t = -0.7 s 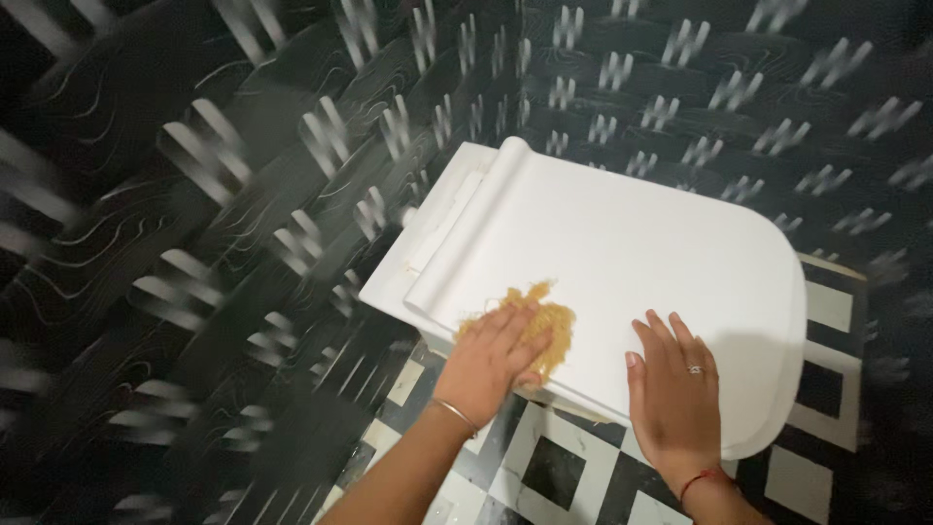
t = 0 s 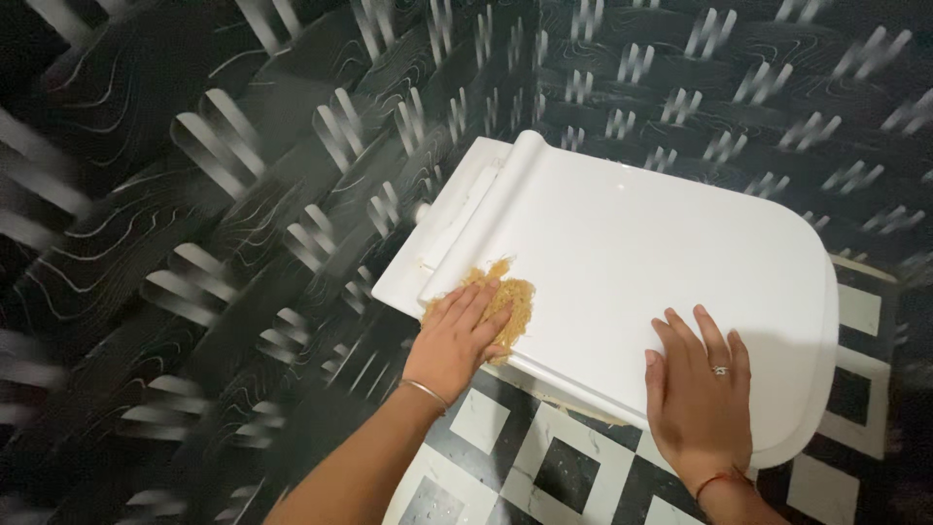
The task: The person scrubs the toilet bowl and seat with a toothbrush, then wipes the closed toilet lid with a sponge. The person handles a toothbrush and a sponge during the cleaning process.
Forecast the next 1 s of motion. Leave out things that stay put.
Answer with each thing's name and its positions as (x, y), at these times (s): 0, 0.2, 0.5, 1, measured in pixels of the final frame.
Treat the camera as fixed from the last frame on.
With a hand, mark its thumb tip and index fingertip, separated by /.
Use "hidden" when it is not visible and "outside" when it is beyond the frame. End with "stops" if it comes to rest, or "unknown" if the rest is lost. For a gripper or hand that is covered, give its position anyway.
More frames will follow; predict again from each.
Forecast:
yellow fibrous sponge: (488, 309) (500, 320) (562, 360) (599, 387)
left hand: (502, 351)/(509, 306) (516, 361)/(521, 313) (578, 405)/(588, 360) (588, 429)/(619, 400)
right hand: (646, 359)/(656, 328) (644, 362)/(656, 331) (647, 373)/(660, 338) (663, 386)/(666, 349)

